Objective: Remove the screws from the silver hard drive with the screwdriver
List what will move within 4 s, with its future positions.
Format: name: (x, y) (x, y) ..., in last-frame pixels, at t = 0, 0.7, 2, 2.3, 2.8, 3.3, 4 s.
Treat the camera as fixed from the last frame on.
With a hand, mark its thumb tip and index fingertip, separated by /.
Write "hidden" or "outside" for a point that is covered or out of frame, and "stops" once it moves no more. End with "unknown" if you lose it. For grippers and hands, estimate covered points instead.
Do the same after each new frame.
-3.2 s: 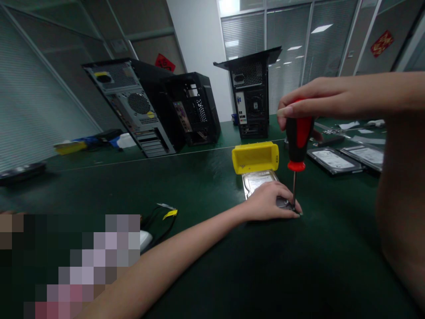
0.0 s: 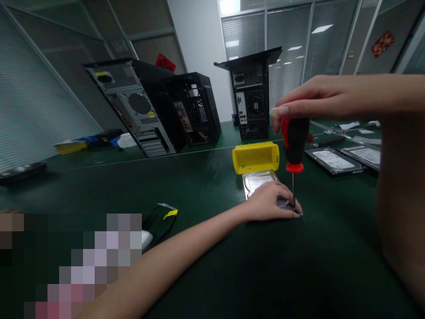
right hand: (281, 120)/(272, 132) (279, 119)/(281, 131) unknown

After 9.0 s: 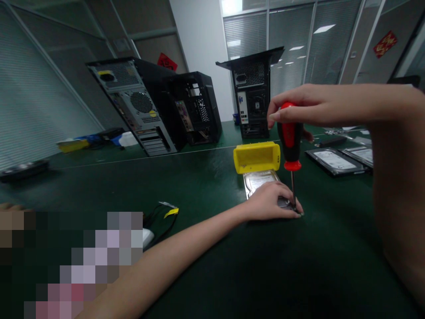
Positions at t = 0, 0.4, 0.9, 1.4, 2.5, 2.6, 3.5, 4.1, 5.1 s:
right hand: (272, 124)/(272, 131) (270, 126)/(273, 131) (270, 123)/(276, 132) (273, 125)/(275, 134) (273, 125)/(291, 137) (272, 126)/(295, 136) (270, 122)/(298, 130) (269, 119)/(302, 128) (279, 134)/(271, 131)

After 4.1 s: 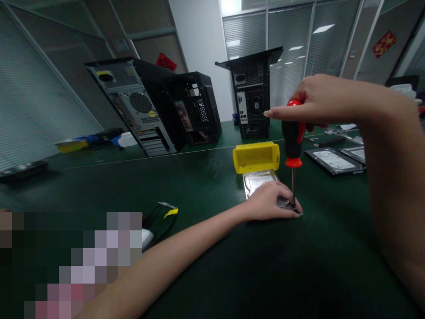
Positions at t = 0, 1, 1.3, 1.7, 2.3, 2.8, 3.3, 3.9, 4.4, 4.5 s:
red and black screwdriver: (294, 151) (292, 154) (292, 153) (299, 150) (299, 150) (299, 150) (302, 147) (308, 143) (304, 144) (303, 144)
right hand: (268, 119)/(301, 128) (278, 134)/(270, 131) (282, 130)/(271, 127) (291, 122)/(277, 120) (289, 125)/(279, 125) (289, 125)/(280, 127) (296, 117)/(284, 120) (304, 112)/(292, 116) (299, 113)/(287, 117) (299, 115)/(286, 118)

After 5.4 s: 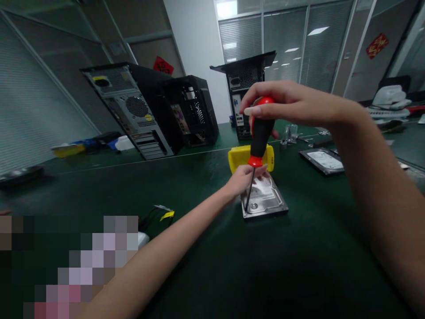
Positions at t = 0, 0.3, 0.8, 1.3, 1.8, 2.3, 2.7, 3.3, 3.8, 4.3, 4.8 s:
red and black screwdriver: (258, 152) (253, 160) (248, 164) (246, 168) (245, 167) (244, 169) stops
left hand: (265, 166)/(266, 179) (240, 185)/(237, 199) (247, 228)/(244, 216) (249, 227)/(245, 218) stops
right hand: (252, 119)/(240, 116) (246, 129)/(235, 126) (240, 139)/(231, 133) (238, 141)/(231, 135) (239, 139)/(230, 138) (239, 141)/(228, 140) (238, 140)/(229, 139) (239, 140)/(230, 140) (240, 142)/(230, 140) stops

